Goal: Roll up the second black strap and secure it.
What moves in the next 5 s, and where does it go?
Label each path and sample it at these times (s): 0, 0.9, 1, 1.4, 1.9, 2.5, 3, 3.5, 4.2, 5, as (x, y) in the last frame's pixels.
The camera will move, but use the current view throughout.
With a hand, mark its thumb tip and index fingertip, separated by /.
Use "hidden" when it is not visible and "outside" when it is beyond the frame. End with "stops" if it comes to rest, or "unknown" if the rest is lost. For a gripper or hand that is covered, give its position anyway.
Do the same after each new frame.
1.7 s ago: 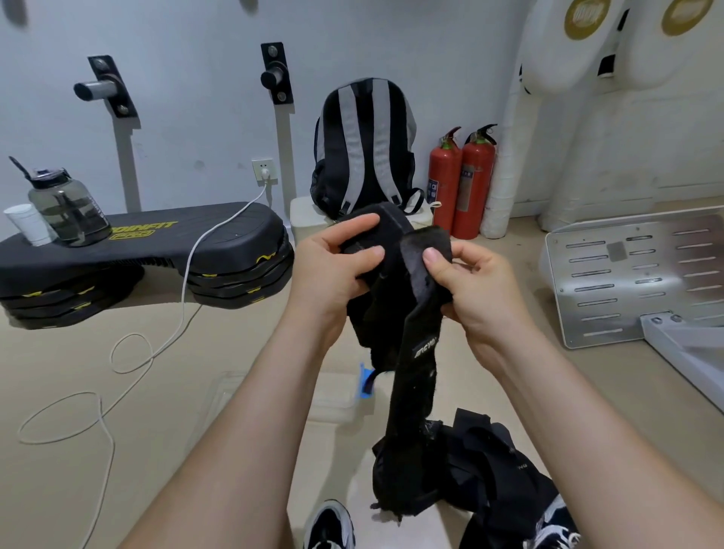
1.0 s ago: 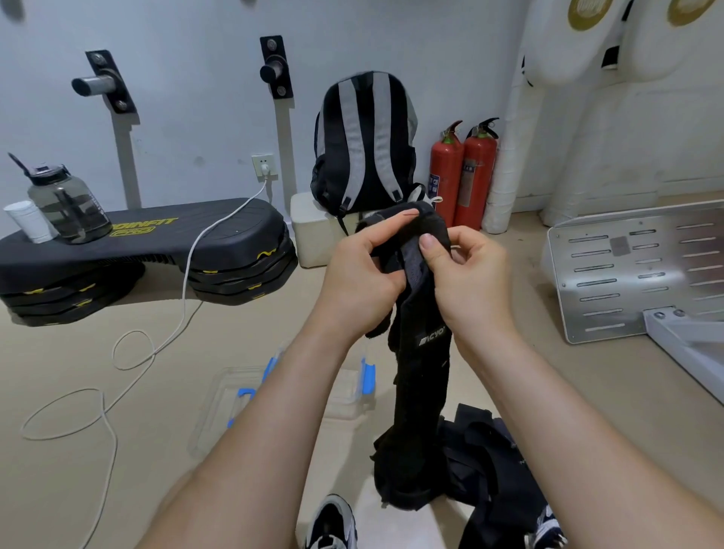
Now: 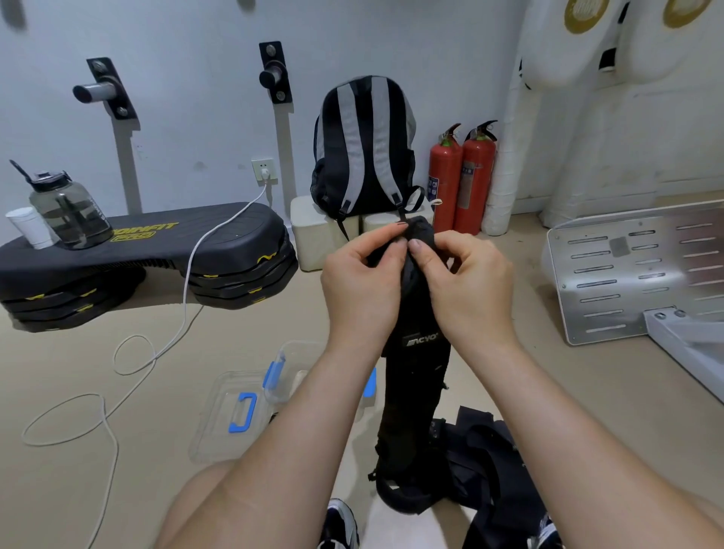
long black wrist strap: (416, 323) (384, 330) (383, 333) (400, 344) (386, 341) (412, 343) (398, 322) (408, 390) (424, 325) (397, 334)
left hand: (399, 243)/(406, 221) (361, 236)/(368, 226) (368, 235)/(375, 228) (381, 254)/(382, 252) (362, 224)/(360, 205) (386, 243)/(420, 281) (396, 271)/(394, 261) (377, 277)/(404, 269) (416, 279)/(423, 284) (381, 276)/(378, 263)
right hand: (416, 237)/(421, 259) (370, 280)/(368, 278) (373, 285)/(369, 258) (386, 285)/(382, 256) (380, 295)/(370, 267) (434, 252)/(422, 238) (403, 270)/(417, 252) (384, 334)/(380, 332) (429, 253)/(416, 261) (404, 308)/(386, 299)

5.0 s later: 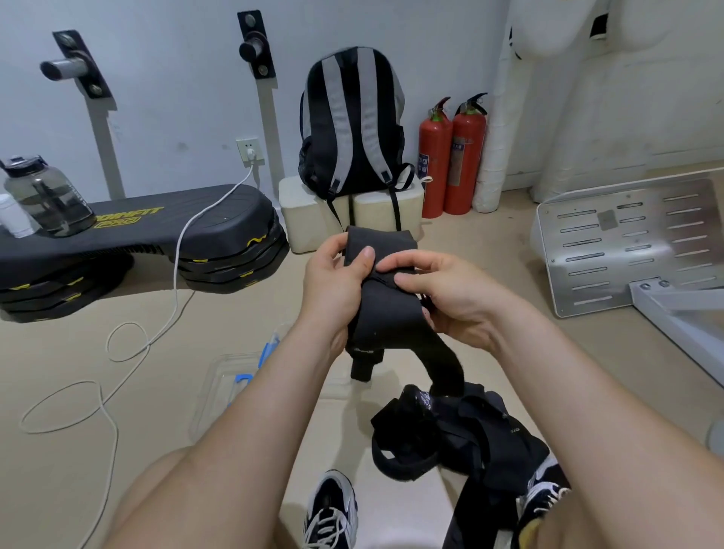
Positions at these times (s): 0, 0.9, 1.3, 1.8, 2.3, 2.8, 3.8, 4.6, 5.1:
long black wrist strap: (387, 308) (398, 227) (394, 353) (403, 382) (410, 385) (410, 384) (409, 379) (409, 375) (407, 372)
left hand: (370, 251)/(367, 238) (386, 317)/(402, 302) (365, 431)/(385, 420) (377, 472)/(386, 463) (375, 477)/(397, 462) (388, 447)/(391, 457) (385, 442)/(381, 450) (388, 437)/(388, 443) (397, 454)/(394, 437)
right hand: (393, 282)/(374, 273) (430, 148)/(413, 131) (411, 333)/(397, 322) (423, 392)/(421, 372) (414, 477)/(398, 444) (403, 454)/(397, 449) (396, 450)/(394, 456) (401, 432)/(396, 443) (408, 425)/(404, 439)

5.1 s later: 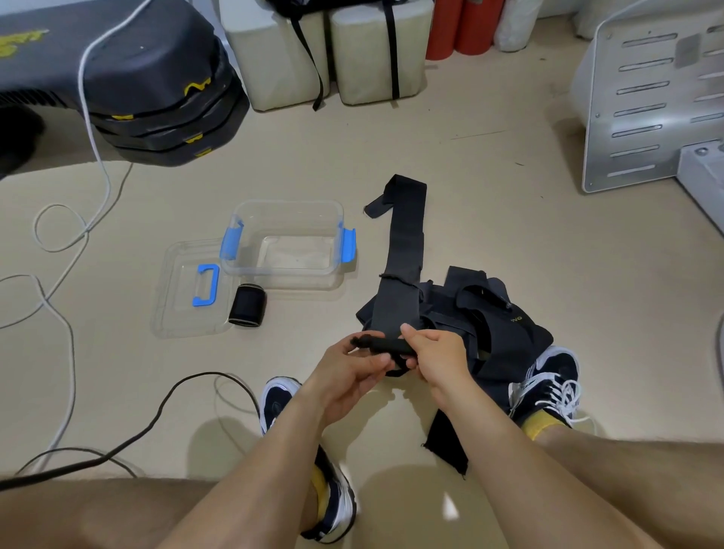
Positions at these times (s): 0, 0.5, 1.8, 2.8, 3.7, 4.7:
long black wrist strap: (403, 263) (401, 261) (392, 262) (384, 262) (385, 276) (381, 276)
left hand: (388, 358)/(384, 339) (381, 337)/(373, 338) (384, 330)/(383, 328) (385, 320)/(379, 332) (384, 338)/(376, 331) (389, 330)/(379, 333)
right hand: (402, 324)/(396, 339) (384, 331)/(388, 336) (402, 315)/(397, 324) (391, 310)/(395, 319) (385, 303)/(398, 309) (394, 325)/(388, 319)

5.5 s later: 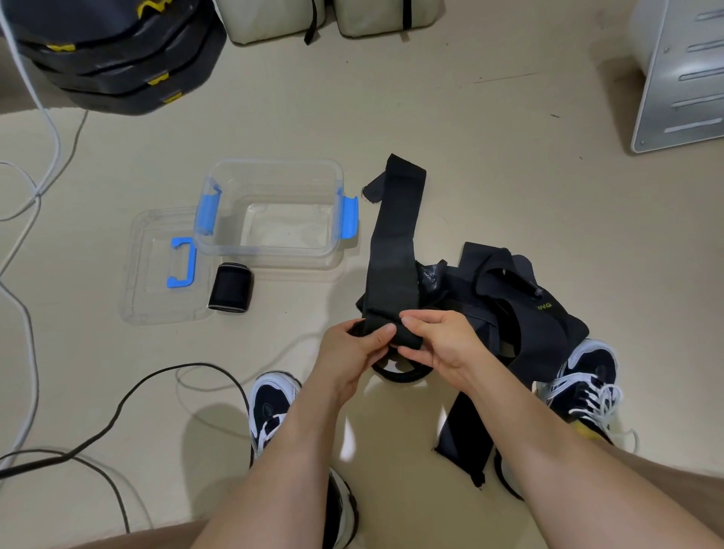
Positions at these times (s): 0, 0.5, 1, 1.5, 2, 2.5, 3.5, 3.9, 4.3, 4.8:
long black wrist strap: (393, 258) (392, 259) (391, 267) (386, 260) (461, 211) hidden hidden hidden hidden hidden
left hand: (392, 328)/(390, 324) (386, 312)/(368, 316) (401, 332)/(398, 324) (416, 309)/(403, 306) (504, 165)/(457, 170) unknown
right hand: (401, 319)/(396, 315) (395, 324)/(389, 320) (408, 311)/(407, 324) (410, 287)/(407, 298) (462, 132)/(494, 95) unknown

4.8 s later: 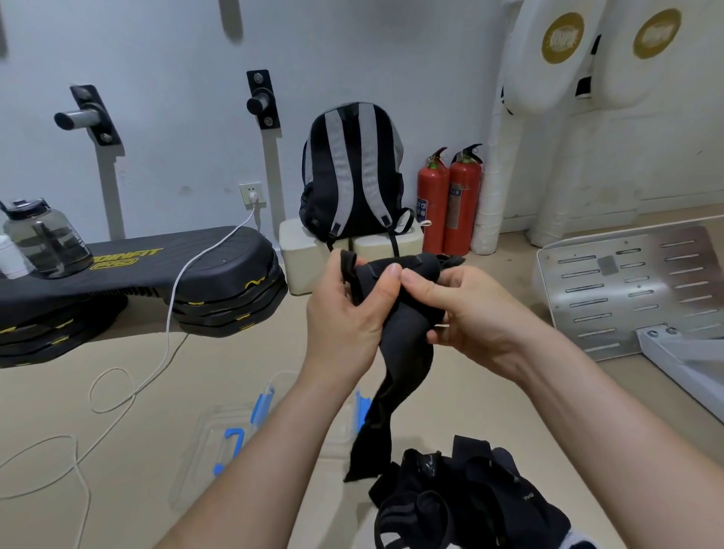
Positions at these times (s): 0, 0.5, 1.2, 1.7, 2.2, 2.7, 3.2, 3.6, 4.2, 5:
long black wrist strap: (404, 323) (405, 334) (404, 330) (398, 343) (410, 336) (404, 329) (424, 293) (428, 290) (450, 303) (432, 334)
left hand: (398, 264)/(377, 275) (395, 298)/(376, 278) (393, 314)/(391, 279) (399, 277)/(399, 271) (408, 307)/(415, 266) (396, 285)/(390, 256) (386, 283)/(378, 268) (418, 335)/(423, 318) (430, 383)/(413, 385) (410, 382)/(419, 366)
right hand: (395, 277)/(388, 292) (400, 290)/(392, 295) (412, 267)/(388, 282) (403, 279)/(396, 283) (415, 285)/(403, 274) (425, 258)/(392, 280) (464, 238)/(444, 232) (483, 230)/(468, 221) (473, 247)/(495, 244) (465, 241)/(486, 239)

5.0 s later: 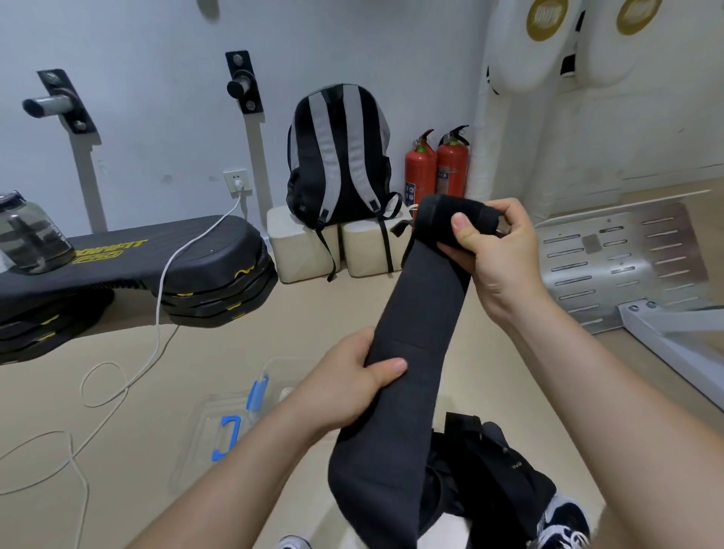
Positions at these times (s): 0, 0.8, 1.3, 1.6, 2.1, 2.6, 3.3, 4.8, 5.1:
long black wrist strap: (421, 311) (402, 285) (410, 322) (405, 317) (398, 332) (413, 311) (388, 326) (390, 315) (389, 299)
left hand: (400, 359)/(409, 343) (382, 254)/(390, 278) (372, 254)/(348, 280) (399, 284)/(404, 275) (381, 266)/(373, 241) (408, 274)/(405, 236) (382, 300)/(390, 253) (386, 301)/(394, 261) (403, 262)/(357, 256)
right hand: (451, 219)/(471, 217) (405, 233)/(421, 227) (398, 284)/(406, 257) (389, 299)/(404, 247) (381, 296)/(374, 301) (402, 241)/(379, 262) (379, 263)/(358, 291) (393, 274)/(373, 277) (403, 252)/(387, 251)

